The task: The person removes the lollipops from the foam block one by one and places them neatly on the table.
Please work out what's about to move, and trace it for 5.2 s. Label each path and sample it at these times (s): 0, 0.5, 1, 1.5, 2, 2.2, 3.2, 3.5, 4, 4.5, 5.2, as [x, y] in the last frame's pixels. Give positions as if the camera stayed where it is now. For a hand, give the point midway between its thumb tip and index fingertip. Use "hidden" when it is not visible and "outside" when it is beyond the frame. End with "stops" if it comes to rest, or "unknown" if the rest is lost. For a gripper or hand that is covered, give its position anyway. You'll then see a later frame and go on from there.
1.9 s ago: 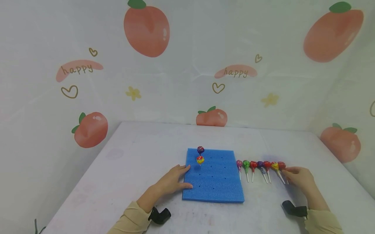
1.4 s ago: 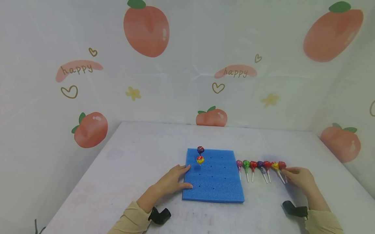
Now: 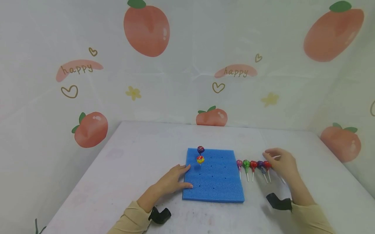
yellow lollipop: [200, 159] [200, 159] [200, 159] [200, 159] [200, 160] [200, 160] [203, 156] [205, 156] [209, 156] [213, 157] [218, 156]
right hand: [264, 154] [234, 155] [213, 160] [202, 164] [198, 165] [197, 165] [201, 161] [203, 161] [207, 160] [210, 161] [217, 161]

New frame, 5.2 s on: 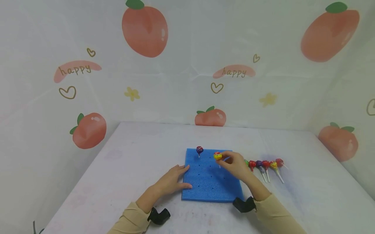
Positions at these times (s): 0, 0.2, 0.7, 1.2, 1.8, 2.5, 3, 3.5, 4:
yellow lollipop: [217, 156] [219, 156] [223, 155] [229, 154] [236, 154] [246, 151] [253, 151] [261, 149] [274, 147]
right hand: [216, 161] [218, 161] [222, 161] [228, 160] [235, 160] [246, 158] [252, 158] [261, 156] [273, 152]

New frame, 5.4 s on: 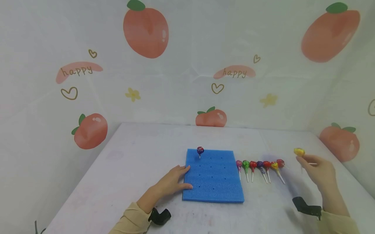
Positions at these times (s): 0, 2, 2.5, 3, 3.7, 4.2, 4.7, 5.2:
yellow lollipop: [299, 152] [289, 163] stops
right hand: [302, 158] [292, 171] unknown

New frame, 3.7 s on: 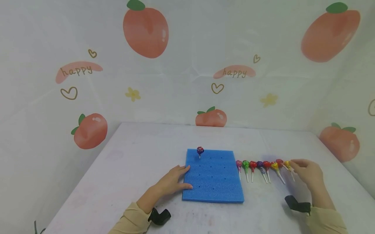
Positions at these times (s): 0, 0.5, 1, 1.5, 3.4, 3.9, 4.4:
dark purple lollipop: [200, 150] [200, 150] [200, 150] [200, 150] [201, 148] [204, 148] [210, 149]
right hand: [292, 163] [269, 154] [240, 152] [216, 154] [197, 153] [200, 153] [206, 154]

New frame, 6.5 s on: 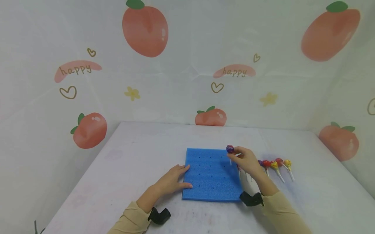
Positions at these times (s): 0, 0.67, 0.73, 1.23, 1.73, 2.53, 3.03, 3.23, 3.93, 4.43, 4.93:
dark purple lollipop: [230, 149] [240, 149] [241, 149] [256, 147] [273, 146] [294, 150] [298, 156] [298, 158] [297, 161] [296, 163] [294, 163]
right hand: [227, 155] [237, 155] [239, 154] [254, 153] [271, 151] [294, 156] [298, 161] [299, 163] [299, 167] [298, 169] [298, 170]

